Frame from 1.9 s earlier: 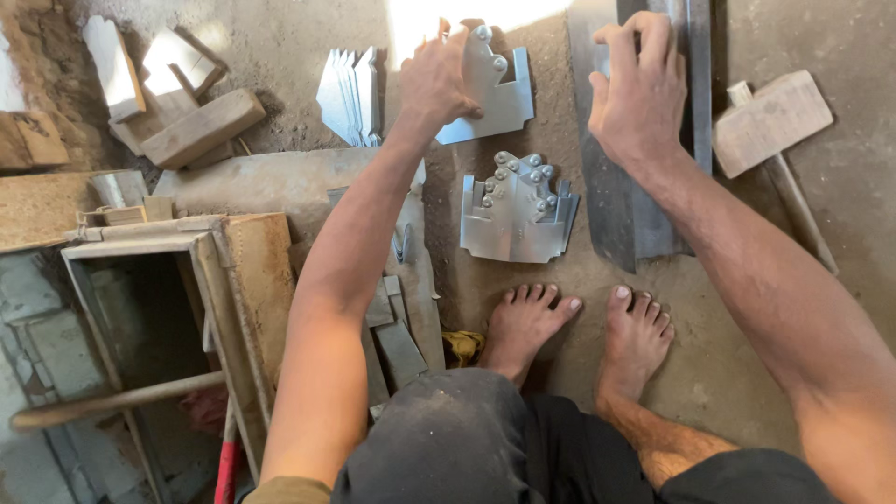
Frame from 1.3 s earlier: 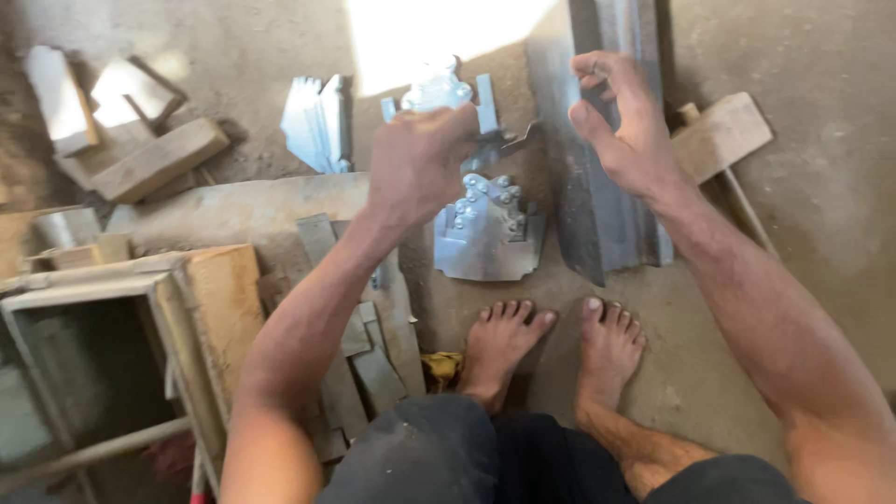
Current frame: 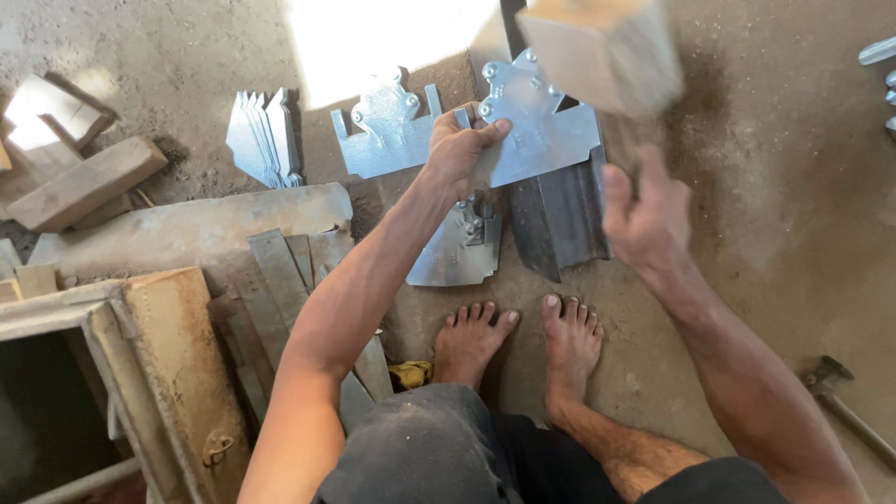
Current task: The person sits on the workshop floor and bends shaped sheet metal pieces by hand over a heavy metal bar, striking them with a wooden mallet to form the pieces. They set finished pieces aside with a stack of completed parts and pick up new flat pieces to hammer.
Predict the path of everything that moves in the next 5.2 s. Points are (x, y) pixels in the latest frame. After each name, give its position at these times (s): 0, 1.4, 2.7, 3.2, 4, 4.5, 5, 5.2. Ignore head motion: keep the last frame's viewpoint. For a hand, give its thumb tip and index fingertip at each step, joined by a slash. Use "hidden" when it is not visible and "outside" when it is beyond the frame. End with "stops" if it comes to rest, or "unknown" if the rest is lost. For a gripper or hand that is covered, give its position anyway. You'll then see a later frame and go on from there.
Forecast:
wooden mallet: (602, 56) (564, 36) (781, 145) (676, 111) (613, 36) (542, 69) (759, 50) (725, 162)
shaped sheet metal plate: (536, 129) (533, 133) (533, 129) (529, 130) (529, 128) (530, 134) (522, 132) (461, 211)
left hand: (509, 122)/(503, 123) (507, 118)/(505, 114) (500, 136)/(493, 118) (503, 134)/(496, 116) (503, 129)/(494, 111) (502, 131)/(493, 114) (490, 146)/(482, 128) (436, 219)/(429, 191)
right hand: (615, 159)/(628, 161) (600, 145)/(636, 160) (682, 265)/(696, 269) (656, 247)/(674, 256) (631, 198)/(645, 206) (598, 164)/(646, 172) (685, 180)/(691, 190) (695, 243)/(710, 249)

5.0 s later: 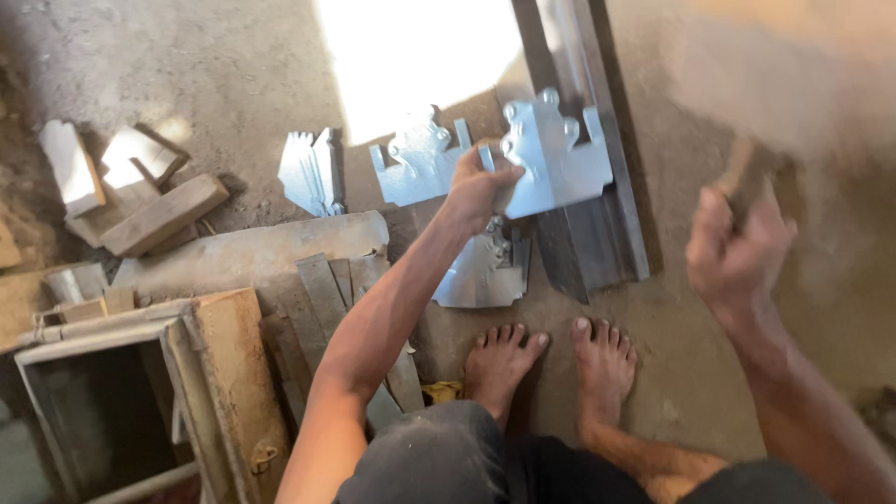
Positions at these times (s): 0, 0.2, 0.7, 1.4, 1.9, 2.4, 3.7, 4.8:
wooden mallet: (777, 77) (756, 183) (697, 203) (699, 199) (699, 199) (699, 199) (700, 154) (591, 72)
shaped sheet metal plate: (547, 161) (489, 235) (478, 270) stops
shaped sheet metal plate: (420, 162) (420, 162) (420, 162) (421, 175) (424, 168) (480, 192) (556, 171) (557, 170)
left hand: (517, 175)/(509, 158) (466, 243)/(460, 218) (435, 191)/(410, 118) (424, 193)/(405, 122) (432, 170)/(406, 116) (475, 188)/(465, 197) (539, 172)/(530, 161) (539, 167)/(528, 157)
right hand: (712, 202)/(720, 211) (730, 265)/(747, 270) (724, 231)/(733, 226) (675, 221)/(682, 218) (646, 222)/(653, 215) (609, 235)/(617, 196) (696, 274)/(698, 277) (642, 213)/(659, 228)

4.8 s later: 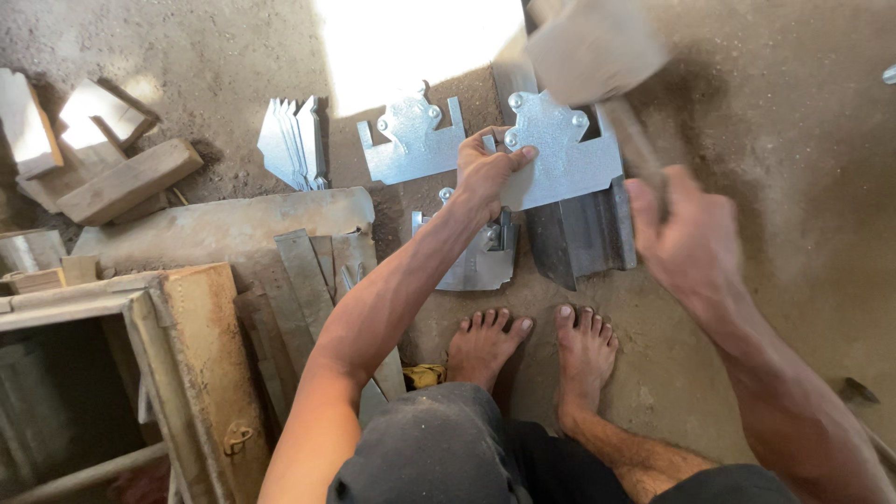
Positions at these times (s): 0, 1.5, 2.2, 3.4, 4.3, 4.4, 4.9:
wooden mallet: (595, 49) (690, 135) (706, 135) (665, 200) (608, 132) (626, 54) (566, 82)
right hand: (635, 200)/(650, 216) (674, 257)/(691, 285) (695, 280)/(697, 297) (650, 263)/(668, 273) (635, 221)/(671, 227) (649, 211)/(671, 233) (628, 193)/(667, 206)

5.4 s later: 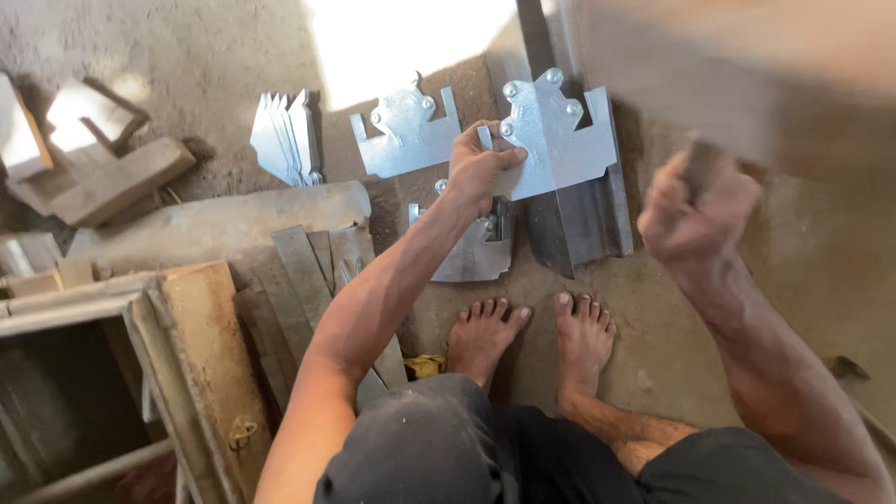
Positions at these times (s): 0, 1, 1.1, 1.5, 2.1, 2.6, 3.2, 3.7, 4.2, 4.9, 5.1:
wooden mallet: (742, 70) (655, 115) (655, 115) (655, 115) (655, 115) (655, 115) (704, 88) (603, 31) (796, 93) (695, 110) (671, 118)
shaped sheet metal plate: (547, 140) (465, 248) stops
shaped sheet metal plate: (406, 132) (406, 132) (406, 132) (405, 137) (534, 137) (536, 132) stops
left hand: (521, 150)/(511, 132) (412, 173)/(388, 129) (405, 142)/(384, 82) (398, 143)/(379, 88) (526, 88)/(509, 47) (518, 144)/(514, 138) (519, 134)/(517, 125) (517, 130)/(514, 119) (519, 130)/(516, 118) (514, 143)/(507, 123) (514, 145)/(510, 125)
right hand: (627, 147)/(655, 165) (677, 174)/(696, 154) (659, 153)/(674, 135) (507, 140)/(530, 94) (557, 122)/(555, 111) (667, 154)/(709, 134) (682, 213)/(686, 218) (644, 171)/(666, 184) (643, 150)/(670, 163) (676, 239)/(685, 259) (667, 243)/(675, 258)

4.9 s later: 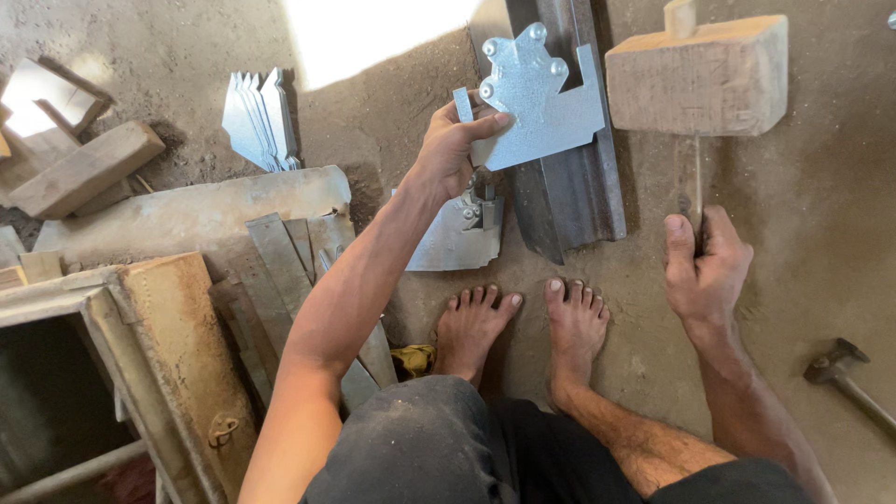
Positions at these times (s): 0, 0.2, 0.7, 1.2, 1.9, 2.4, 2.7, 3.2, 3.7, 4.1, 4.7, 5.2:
wooden mallet: (696, 78) (670, 88) (643, 84) (770, 207) (611, 20) (727, 62) (753, 62) outside (742, 167) (705, 180) (676, 184) (681, 182)
shaped sheet metal plate: (531, 104) (529, 103) (528, 104) (534, 103) (534, 104) (535, 103) (533, 104) (534, 103) (446, 225) (447, 231) hidden hidden
stack of bent metal plates: (456, 235) (456, 235) (456, 235) (456, 235) (456, 235) (456, 235) (456, 235) (456, 235) (456, 235) (448, 232) (463, 139) (421, 116)
left hand: (503, 119)/(496, 98) (504, 121)/(499, 100) (506, 119)/(502, 98) (504, 122)/(502, 103) (506, 118)/(503, 98) (505, 121)/(502, 101) (508, 119)/(504, 98) (508, 112)/(503, 92) (422, 241)/(405, 204) (461, 221)/(449, 157) (443, 158)/(454, 165) (383, 130)/(387, 98)
right hand: (674, 219)/(683, 240) (665, 224)/(673, 239) (654, 220)/(681, 231) (678, 229)/(686, 234) (648, 175)/(668, 191) (654, 146)/(657, 151) (662, 126)/(676, 132) (681, 135)/(705, 148) (715, 260)/(740, 252) (703, 259)/(725, 259) (694, 265)/(714, 262) (693, 263)/(713, 262)

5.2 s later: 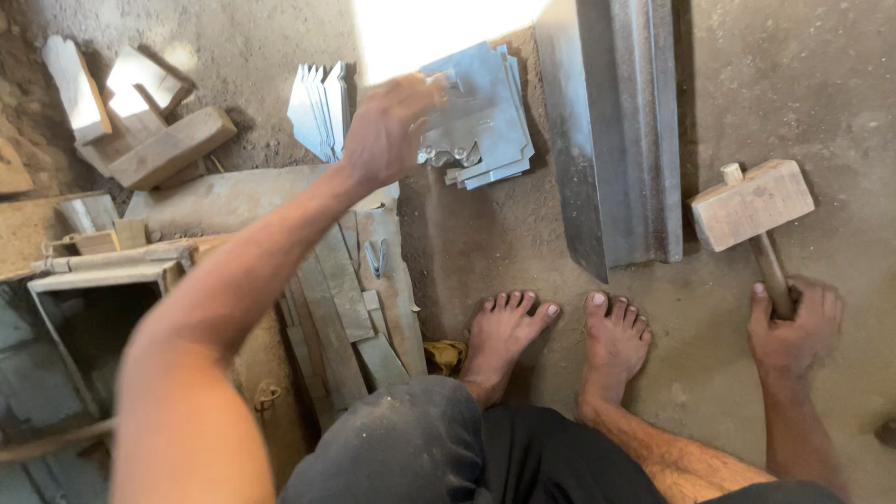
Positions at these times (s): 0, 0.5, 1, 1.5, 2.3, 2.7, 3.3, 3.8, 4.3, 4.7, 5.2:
wooden mallet: (752, 204) (752, 204) (752, 204) (752, 204) (759, 211) (822, 231) (880, 178) (854, 202) (827, 227) (716, 104) hidden
stack of bent metal plates: (476, 119) (453, 131) stops
creased sheet metal plate: (465, 104) (447, 110) (526, 143) (540, 142) (566, 166) (570, 168) (572, 160) (569, 156) (567, 151) stops
left hand: (437, 127)/(444, 95) (414, 116)/(395, 100) (490, 150)/(487, 133) (499, 148)/(493, 129) (582, 210)/(562, 124) (583, 210)/(567, 126) (581, 210)/(576, 112) (577, 212)/(572, 112) (578, 218)/(559, 103) (575, 222)/(562, 85) (577, 221)/(561, 86)
right hand: (759, 291)/(783, 292) (760, 291)/(786, 295) (641, 209)/(656, 186) (594, 167)/(599, 164) (753, 250)/(802, 230) (749, 326)/(739, 336) (771, 348)/(763, 348) (832, 345)/(790, 327) (715, 264)/(706, 263) (699, 230)/(679, 250) outside/(842, 294)

